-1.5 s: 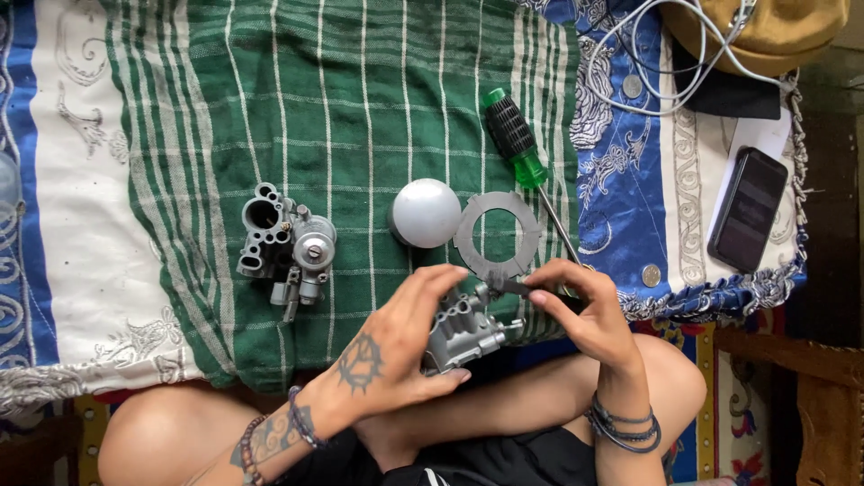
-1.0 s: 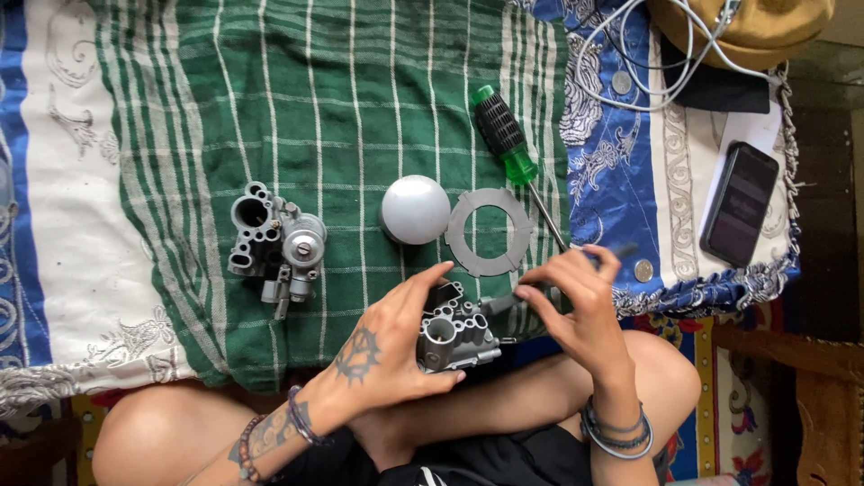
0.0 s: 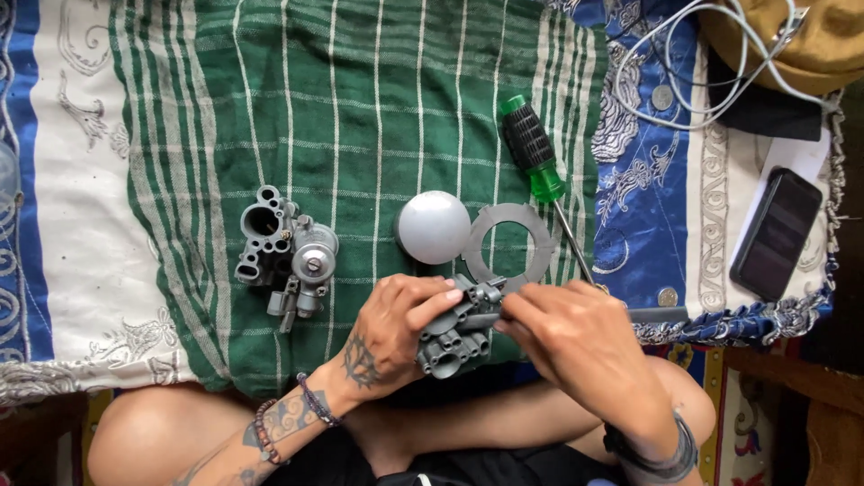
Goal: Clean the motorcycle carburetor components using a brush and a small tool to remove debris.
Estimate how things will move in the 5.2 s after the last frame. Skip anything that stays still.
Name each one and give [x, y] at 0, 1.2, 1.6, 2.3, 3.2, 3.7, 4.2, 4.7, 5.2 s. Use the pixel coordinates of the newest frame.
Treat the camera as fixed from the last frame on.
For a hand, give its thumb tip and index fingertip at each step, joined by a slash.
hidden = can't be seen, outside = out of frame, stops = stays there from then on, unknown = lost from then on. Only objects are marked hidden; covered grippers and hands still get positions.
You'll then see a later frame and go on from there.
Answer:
gray metal carburetor body: [456, 331] [448, 326] [447, 335] [433, 331] [445, 325] [447, 329] [449, 329] [444, 327] [441, 326]
black cleaning brush: [540, 321] [527, 288] [479, 328] [455, 302] [582, 303] [506, 315] [559, 341] [500, 313] [481, 327]
left hand: [462, 345]/[455, 292] [459, 344]/[434, 267] [440, 346]/[440, 280] [449, 346]/[422, 267] [442, 352]/[440, 264] [458, 356]/[440, 261] [452, 355]/[459, 296] [450, 353]/[442, 267] [443, 349]/[439, 266]
right hand: [495, 320]/[521, 323] [476, 307]/[499, 284] [542, 366]/[504, 359] [512, 307]/[472, 293] [593, 331]/[574, 299] [514, 329]/[526, 324] [579, 366]/[579, 328] [471, 308]/[468, 311] [450, 319]/[452, 327]

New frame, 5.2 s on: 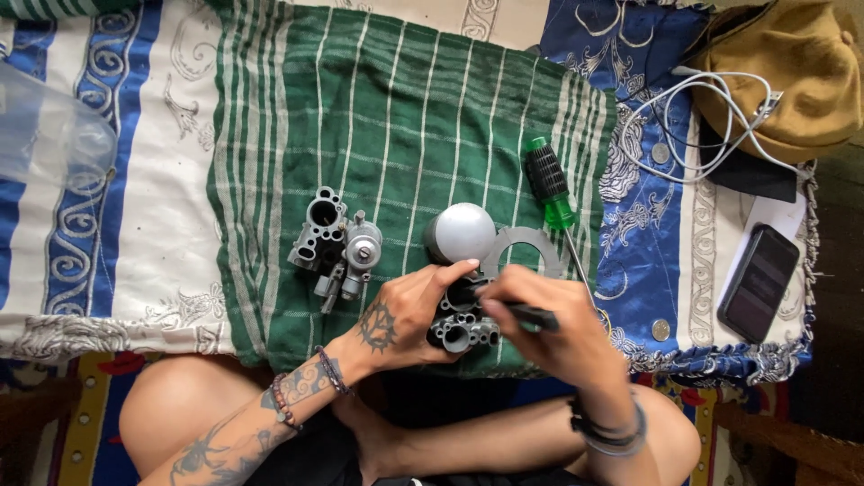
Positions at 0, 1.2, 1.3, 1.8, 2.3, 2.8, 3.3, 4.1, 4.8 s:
black cleaning brush: [513, 309] [528, 306] [521, 300] [520, 303] [523, 307] [519, 301] [533, 297] [537, 316] [536, 344]
right hand: [487, 299]/[486, 310] [506, 296]/[501, 313] [496, 289]/[498, 307] [497, 290]/[493, 302] [501, 295]/[495, 310] [496, 287]/[491, 299] [511, 282]/[501, 298] [505, 308]/[484, 311] [518, 342]/[473, 321]

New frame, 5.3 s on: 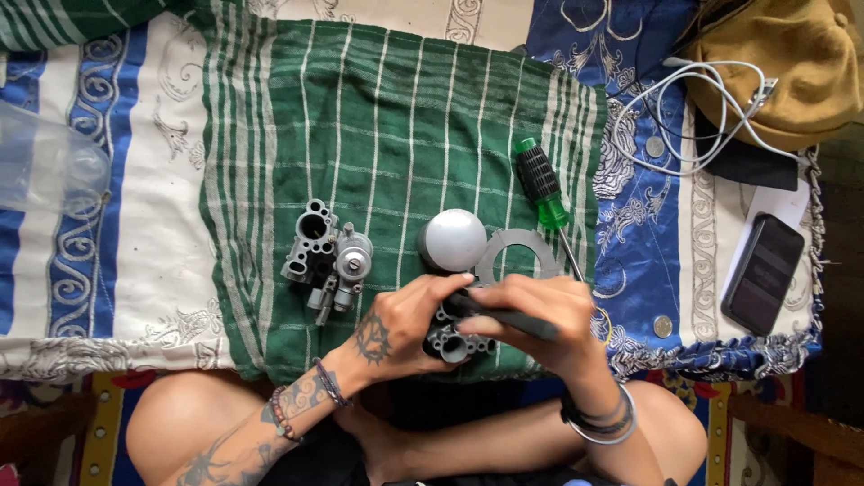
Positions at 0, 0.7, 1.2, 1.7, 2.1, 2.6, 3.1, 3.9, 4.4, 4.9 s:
gray metal carburetor body: [459, 333] [464, 328] [464, 330] [462, 329] [462, 325] [462, 326] [468, 331] [470, 324] [478, 341] [470, 383]
black cleaning brush: [499, 316] [517, 283] [516, 285] [513, 292] [536, 301] [535, 309] [722, 316] [503, 374] [515, 361] [613, 358]
left hand: [472, 350]/[471, 277] [470, 350]/[467, 272] [474, 353]/[469, 273] [470, 350]/[465, 274] [471, 353]/[466, 273] [471, 354]/[469, 274] [476, 357]/[474, 284] [447, 357]/[470, 284] [465, 352]/[483, 300] [466, 410]/[474, 336]
right hand: [462, 324]/[472, 304] [504, 253]/[515, 276] [490, 260]/[501, 287] [488, 263]/[501, 295] [510, 270]/[517, 303] [509, 276]/[519, 306] [824, 331]/[791, 305] [501, 453]/[492, 403] [516, 381]/[518, 355] [569, 406]/[574, 357]

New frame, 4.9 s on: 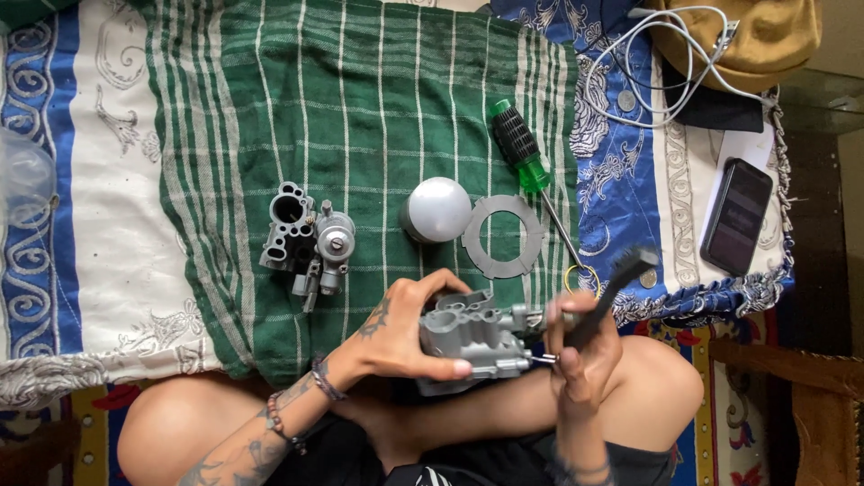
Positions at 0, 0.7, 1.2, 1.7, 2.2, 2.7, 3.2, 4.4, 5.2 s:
gray metal carburetor body: [470, 343] [452, 310] [463, 309] [470, 288] [471, 273] [461, 278] [471, 278] [470, 286] [472, 288]
black cleaning brush: [603, 301] [566, 290] [560, 275] [548, 260] [488, 328] [493, 299] [509, 298] [532, 311] [525, 340]
left hand: [469, 368]/[468, 299] [414, 250]/[453, 342] [425, 273]/[434, 258] [410, 272]/[439, 257] [470, 323]/[465, 243] [474, 321]/[456, 253] [442, 247]/[469, 252] [441, 255]/[457, 261] [444, 260]/[458, 267]
right hand: [567, 352]/[566, 307] [509, 304]/[507, 316] [508, 286]/[504, 293] [510, 276]/[531, 244] [493, 350]/[503, 319] [488, 317]/[492, 281] [507, 316]/[514, 274] [522, 314]/[519, 294] [506, 329]/[488, 306]

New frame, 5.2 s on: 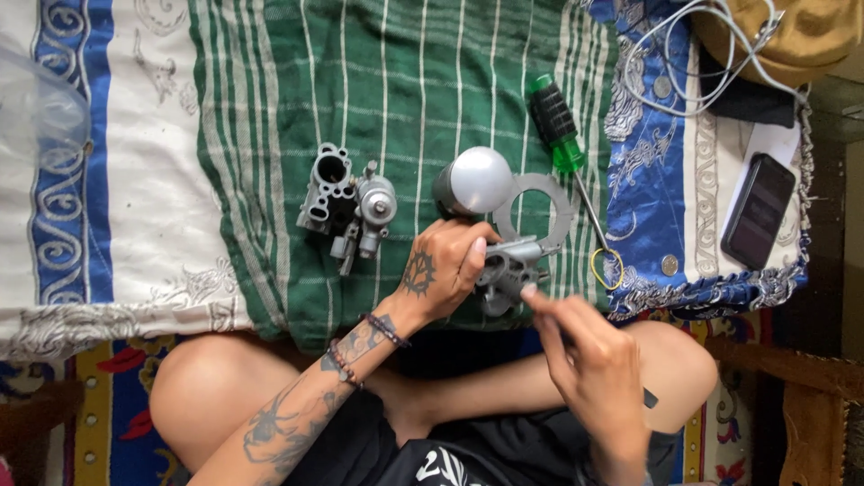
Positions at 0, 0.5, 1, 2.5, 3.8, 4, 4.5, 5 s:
gray metal carburetor body: [506, 274] [512, 272] [513, 271] [512, 264] [503, 260] [501, 252] [505, 256] [478, 255]
black cleaning brush: [560, 328] [622, 270] [638, 270] [627, 197] [693, 194] [689, 241] [645, 281] [548, 191]
left hand: [482, 244]/[490, 252] [498, 251]/[498, 246] [514, 308]/[522, 235] [519, 307]/[514, 234] [505, 286]/[515, 257] [506, 284]/[520, 233] [517, 282]/[520, 231] [488, 280]/[487, 230]
right hand: [541, 316]/[524, 292] [546, 279]/[573, 271] [535, 274]/[573, 273] [543, 203]/[576, 215] [711, 196]/[676, 192] [696, 256]/[650, 245] [645, 302]/[591, 278] [541, 214]/[546, 178]

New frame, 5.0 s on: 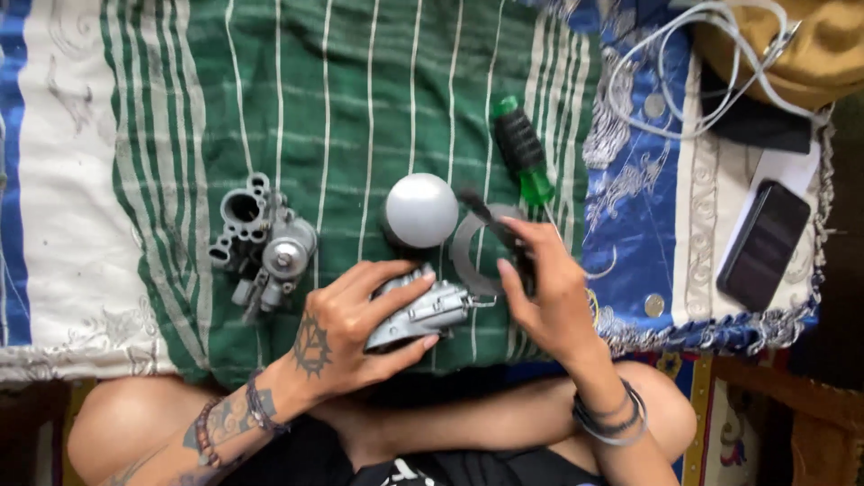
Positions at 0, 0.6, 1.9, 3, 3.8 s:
black cleaning brush: [505, 238] [481, 225] [481, 225] [584, 261] [531, 270]
right hand: [504, 257]/[508, 219] [486, 297]/[517, 327] [495, 305]/[525, 320] [536, 252]/[552, 260] [520, 270]/[524, 238]

